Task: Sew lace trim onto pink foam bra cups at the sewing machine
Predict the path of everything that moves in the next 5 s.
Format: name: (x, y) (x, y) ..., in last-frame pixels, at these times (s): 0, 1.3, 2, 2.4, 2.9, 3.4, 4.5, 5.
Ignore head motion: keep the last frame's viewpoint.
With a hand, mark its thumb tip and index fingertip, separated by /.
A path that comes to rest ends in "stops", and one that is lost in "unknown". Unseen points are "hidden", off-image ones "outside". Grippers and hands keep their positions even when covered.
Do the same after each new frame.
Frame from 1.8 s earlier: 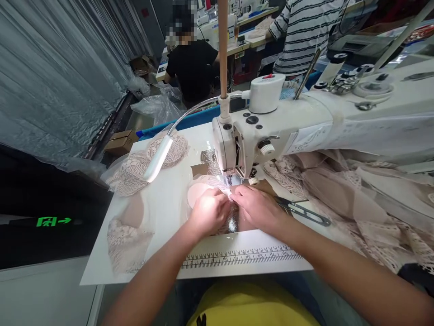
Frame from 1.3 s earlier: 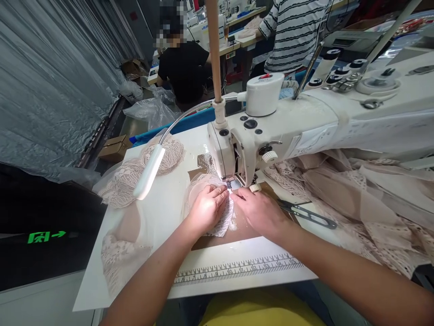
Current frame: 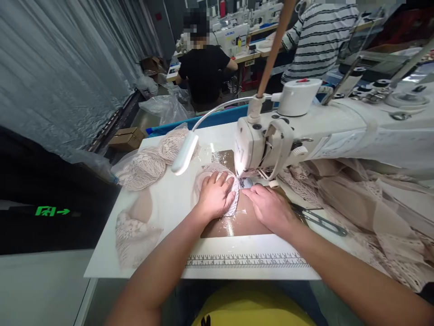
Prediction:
pink foam bra cup with lace: (215, 187) (181, 213) (146, 222) stops
pink foam bra cup with lace: (138, 228) (255, 257) (220, 256) (253, 274) (241, 258) (235, 257) (257, 265) (248, 275)
left hand: (235, 191)/(234, 178) (198, 232)/(195, 216) (191, 263)/(194, 247) outside/(245, 279) (214, 272)/(223, 263) (227, 281)/(224, 247) outside/(219, 299) (247, 306)/(243, 294)
right hand: (257, 197)/(244, 193) (315, 299)/(288, 267) (296, 322)/(303, 325) (255, 318)/(250, 305) (255, 277)/(265, 256) (264, 290)/(255, 287) (263, 292)/(263, 284) (248, 282)/(258, 293)

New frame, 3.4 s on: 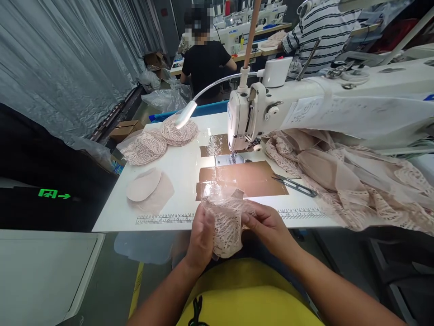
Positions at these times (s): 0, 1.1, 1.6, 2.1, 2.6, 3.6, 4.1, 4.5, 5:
pink foam bra cup with lace: (226, 223) (243, 226) (235, 235) (236, 234) (236, 235) (211, 179) (215, 180) (215, 175) (214, 171)
left hand: (215, 213)/(215, 200) (208, 240)/(208, 225) (229, 229)/(227, 227) (229, 209)/(233, 215) (231, 193)/(229, 203) (238, 173)/(236, 179) (232, 166)/(235, 163) (230, 166)/(234, 162) (226, 163)/(230, 156)
right hand: (242, 216)/(236, 220) (241, 215)/(243, 215) (231, 214)/(238, 224) (231, 207)/(235, 210) (236, 193)/(240, 199) (245, 176)/(240, 179) (246, 169)/(236, 167) stops

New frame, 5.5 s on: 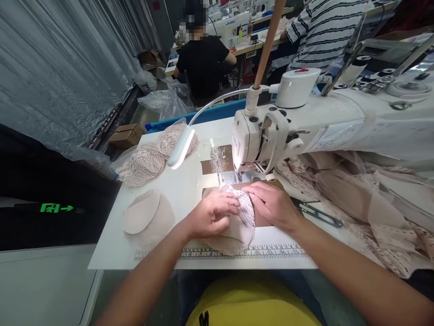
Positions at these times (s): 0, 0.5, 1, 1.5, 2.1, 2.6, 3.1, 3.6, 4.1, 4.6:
pink foam bra cup with lace: (231, 222) (237, 222) (231, 215) (227, 201) (222, 200) (218, 197) (217, 197) (219, 199) (220, 197) (219, 184)
left hand: (225, 216)/(240, 217) (239, 206)/(241, 190) (233, 199)/(238, 181) (223, 193)/(238, 183) (229, 196)/(229, 201) (238, 211)/(244, 208) (241, 212)/(247, 209) (236, 199)/(243, 191) (232, 196)/(241, 186) (227, 186)/(238, 176)
right hand: (254, 194)/(241, 191) (251, 195)/(246, 196) (250, 193)/(247, 194) (254, 190)/(248, 194) (254, 198)/(243, 199) (259, 217)/(247, 214) (261, 211)/(247, 208) (259, 211)/(250, 213) (258, 208)/(249, 208) (255, 195)/(248, 198)

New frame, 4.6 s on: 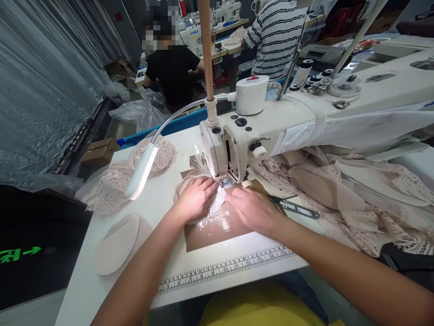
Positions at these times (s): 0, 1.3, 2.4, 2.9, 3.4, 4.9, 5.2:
pink foam bra cup with lace: (201, 196) (195, 188) (206, 210) (205, 205) (204, 206) (204, 199) (204, 198)
left hand: (209, 196)/(219, 184) (207, 193)/(216, 183) (220, 202)/(225, 191) (184, 192)/(180, 197) (203, 201)/(202, 192) (201, 193)/(201, 186) (201, 192)/(202, 186)
right hand: (237, 201)/(231, 205) (234, 195)/(224, 193) (233, 194)/(227, 193) (228, 216)/(226, 218) (231, 213)/(234, 219) (238, 193)/(230, 193) (235, 197)/(227, 197)

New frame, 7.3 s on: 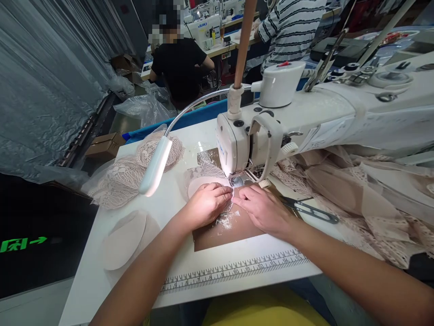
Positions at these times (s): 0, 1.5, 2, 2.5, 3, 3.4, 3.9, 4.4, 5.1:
pink foam bra cup with lace: (207, 187) (209, 193) (207, 188) (205, 186) (206, 185) (205, 184) (202, 179) (193, 176) (184, 178)
left hand: (229, 202)/(237, 197) (230, 215)/(236, 208) (231, 201)/(234, 194) (230, 205)/(233, 195) (230, 209)/(236, 203) (229, 207)/(235, 197) (226, 199)/(230, 189) (216, 191)/(215, 178) (118, 238)/(109, 243)
right hand: (244, 203)/(233, 203) (244, 205)/(235, 206) (245, 208)/(236, 207) (246, 194)/(236, 190) (245, 200)/(237, 201) (247, 197)/(235, 195) (246, 195)/(233, 193) (244, 196)/(233, 192) (244, 199)/(233, 193)

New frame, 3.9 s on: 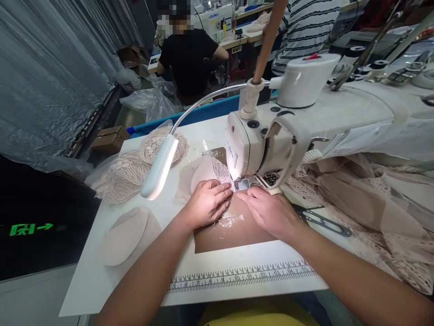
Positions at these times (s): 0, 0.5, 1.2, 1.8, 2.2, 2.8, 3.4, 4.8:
pink foam bra cup with lace: (130, 238) (130, 238) (129, 245) (239, 245) (237, 237) (236, 233) (226, 220) (220, 208)
pink foam bra cup with lace: (205, 179) (196, 175) (187, 177) stops
left hand: (230, 202)/(235, 192) (220, 192)/(220, 179) (119, 235)/(110, 239) (229, 219)/(236, 198) (221, 193)/(227, 187) (239, 210)/(239, 196) (230, 202)/(236, 190) (217, 199)/(211, 183)

